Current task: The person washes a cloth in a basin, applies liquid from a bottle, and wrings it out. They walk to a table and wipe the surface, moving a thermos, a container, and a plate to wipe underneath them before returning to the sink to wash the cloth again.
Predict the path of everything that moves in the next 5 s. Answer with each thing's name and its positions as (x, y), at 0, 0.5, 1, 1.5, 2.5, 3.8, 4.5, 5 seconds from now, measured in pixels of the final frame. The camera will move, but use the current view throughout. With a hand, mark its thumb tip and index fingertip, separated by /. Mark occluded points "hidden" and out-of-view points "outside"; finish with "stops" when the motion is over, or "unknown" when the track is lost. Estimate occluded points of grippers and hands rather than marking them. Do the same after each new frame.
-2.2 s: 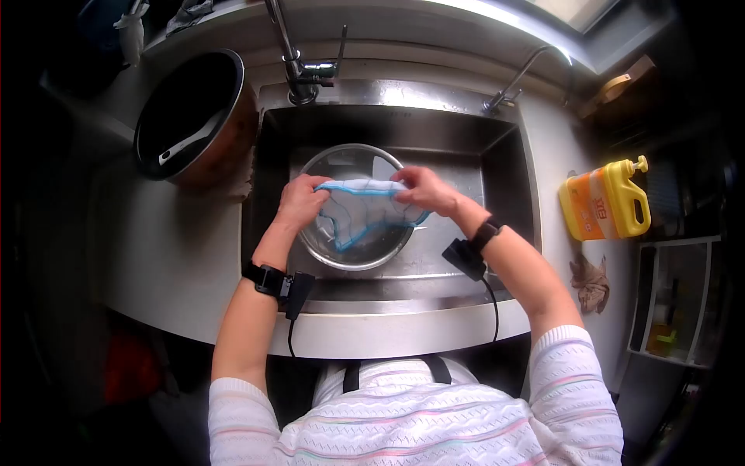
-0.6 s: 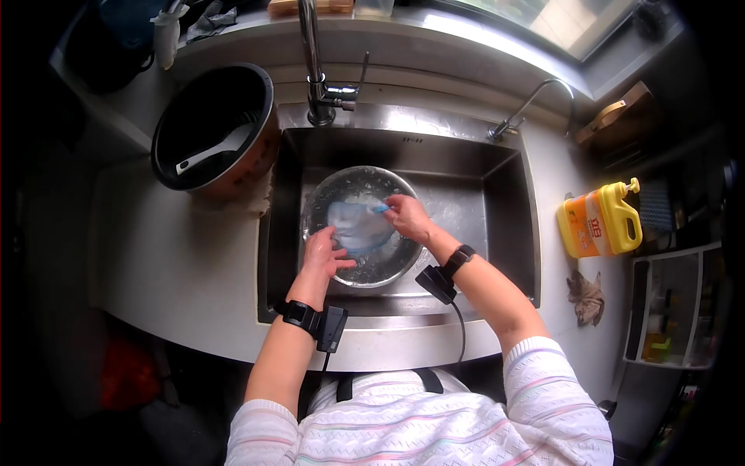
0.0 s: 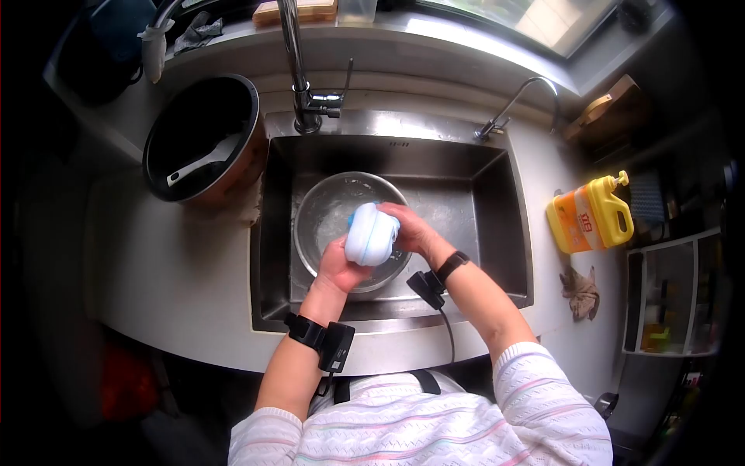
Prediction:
white cloth with blue trim: (371, 234) (374, 243) (354, 273) (375, 254) (507, 240) (553, 254) (527, 252) (525, 243)
left hand: (352, 225)/(371, 217) (393, 238)/(393, 229) (371, 251)/(378, 249) (381, 271)/(379, 263) (498, 229)/(504, 214) (553, 246)/(540, 236) (503, 216)/(492, 209) (540, 239)/(537, 217)
right hand: (378, 198)/(367, 206) (352, 200)/(362, 202) (390, 247)/(363, 224) (382, 254)/(379, 241) (518, 240)/(492, 229) (593, 210)/(582, 208) (571, 232)/(553, 227) (541, 218)/(520, 212)

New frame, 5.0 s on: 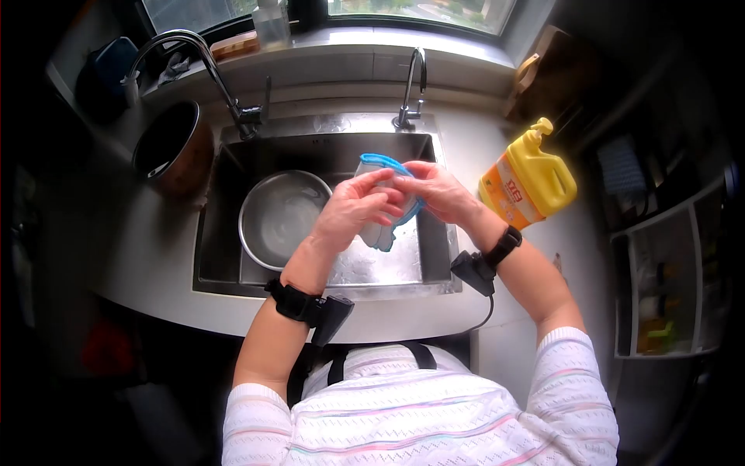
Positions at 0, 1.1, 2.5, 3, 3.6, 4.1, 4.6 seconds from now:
white cloth with blue trim: (385, 200) (400, 213) (402, 197) (375, 218) (378, 219) (373, 220) (430, 221)
left hand: (389, 191)/(396, 172) (367, 226)/(370, 213) (407, 233)/(404, 210) (370, 223)/(374, 210) (324, 222)/(333, 197) (275, 194)/(343, 181) (393, 198)/(412, 189)
right hand: (397, 171)/(388, 174) (440, 159)/(430, 155) (416, 154)/(392, 164) (399, 205)/(393, 202) (427, 200)/(423, 169) (430, 183)/(424, 191) (486, 235)/(474, 227)

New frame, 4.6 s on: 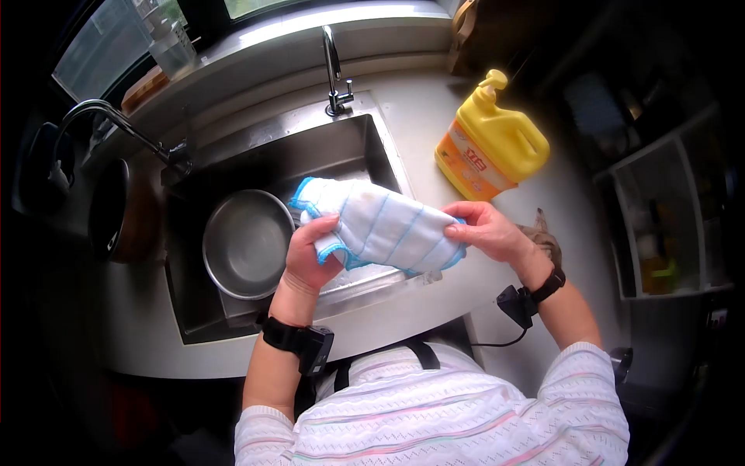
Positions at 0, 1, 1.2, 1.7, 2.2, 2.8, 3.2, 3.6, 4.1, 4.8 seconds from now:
white cloth with blue trim: (380, 227) (468, 124) (469, 124) (287, 261) (165, 437) outside outside (182, 465) (143, 440) (91, 393)
left hand: (330, 214)/(351, 194) (443, 89)/(472, 90) (449, 89)/(476, 90) (236, 238)/(267, 224) (145, 435)/(147, 428) outside outside outside/(175, 461) (143, 439)/(138, 431) (96, 404)/(95, 399)
right hand: (448, 226)/(433, 218) (506, 98)/(489, 70) (505, 98)/(489, 72) (540, 86)/(507, 49) (79, 363)/(65, 338) (180, 453)/(196, 453) (172, 449)/(173, 448) (167, 459)/(166, 455) (135, 439)/(132, 436) (80, 382)/(85, 383)

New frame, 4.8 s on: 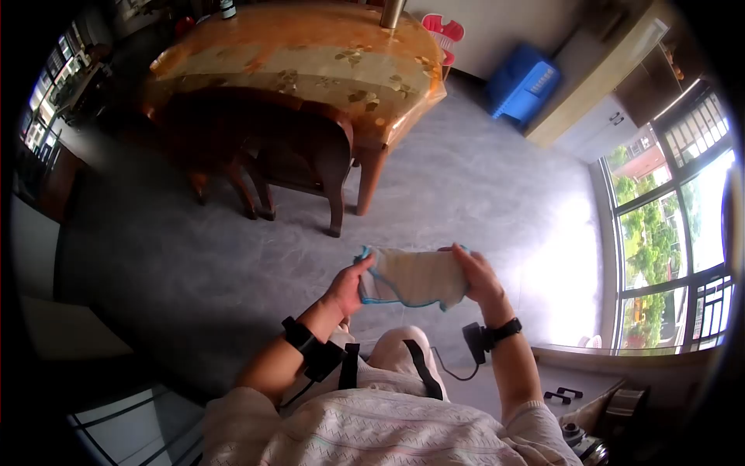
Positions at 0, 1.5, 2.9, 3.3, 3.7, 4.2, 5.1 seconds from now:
white cloth with blue trim: (412, 277) (298, 76) (365, 53) (240, 73) (182, 97) (315, 38) (350, 91)
left hand: (370, 251)/(386, 255) (307, 78)/(286, 72) (378, 62)/(370, 49) (243, 78)/(233, 70) (185, 90)/(170, 95) (332, 38)/(325, 31) (362, 96)/(343, 85)
right hand: (456, 242)/(440, 251) (409, 52)/(402, 42) stops

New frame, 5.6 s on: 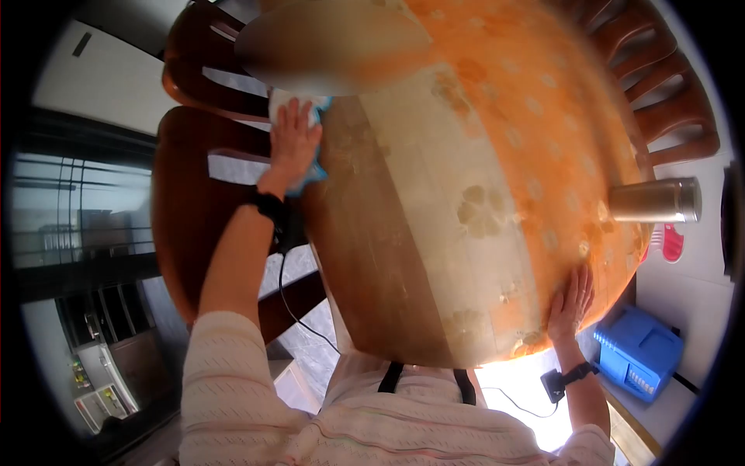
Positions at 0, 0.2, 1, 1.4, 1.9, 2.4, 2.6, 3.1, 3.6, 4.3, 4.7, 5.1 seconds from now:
white cloth with blue trim: (298, 134) (281, 72) (457, 222) (539, 339) (590, 283) (616, 280) (652, 222) (653, 186) (625, 104) (624, 163) (525, 16) (543, 115)
steel thermos: (654, 200) (654, 200) (654, 200) (654, 200) (654, 200) (654, 200) (654, 200) (644, 196) (629, 234) (609, 255) stops
left hand: (317, 125)/(307, 99) (284, 72)/(289, 61) (479, 237)/(484, 204) (516, 336)/(530, 316) (423, 314)/(416, 292) (423, 315)/(412, 292) (426, 310)/(408, 292) (634, 219)/(619, 189) (606, 225)/(612, 206) (608, 231)/(584, 253) (620, 237)/(612, 254) (618, 240)/(609, 252)
right hand: (561, 290)/(577, 266) (561, 291)/(577, 267) (558, 292)/(574, 269) (563, 313)/(583, 284) (557, 280)/(578, 247) (600, 298)/(606, 272) (635, 226)/(638, 202) (636, 204)/(634, 179) (616, 119)/(605, 103) (628, 185)/(615, 176) (513, 24)/(496, 9) (553, 143)/(532, 144)

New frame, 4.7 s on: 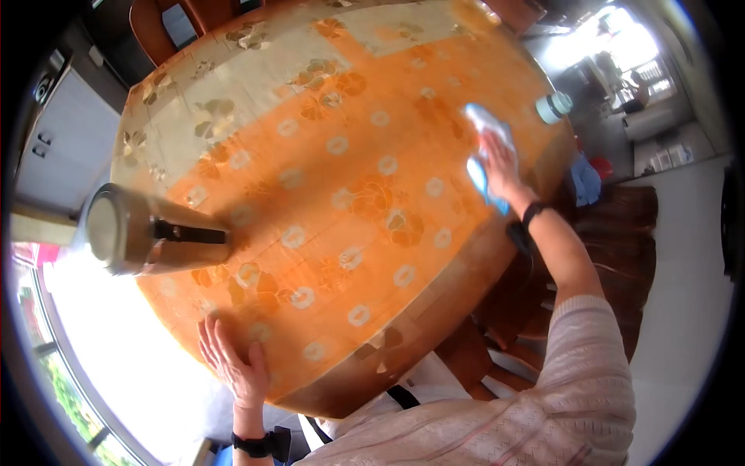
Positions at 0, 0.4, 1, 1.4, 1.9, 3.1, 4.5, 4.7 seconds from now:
white cloth with blue trim: (490, 155) (338, 156) (463, 71) (291, 83) (460, 124) (470, 133) (512, 103) (510, 102)
left hand: (250, 342)/(215, 318) (248, 341)/(219, 317) (248, 342)/(218, 316) (248, 339)/(217, 313) (244, 340)/(215, 316) (243, 337)/(217, 316) (448, 277)/(433, 283) (420, 354)/(427, 364)
right hand: (477, 156)/(483, 131) (317, 191)/(301, 157) (445, 66)/(453, 53) (264, 108)/(259, 81) (447, 135)/(444, 108) (459, 149)/(450, 122) (494, 110)/(492, 90) (494, 109)/(492, 89)

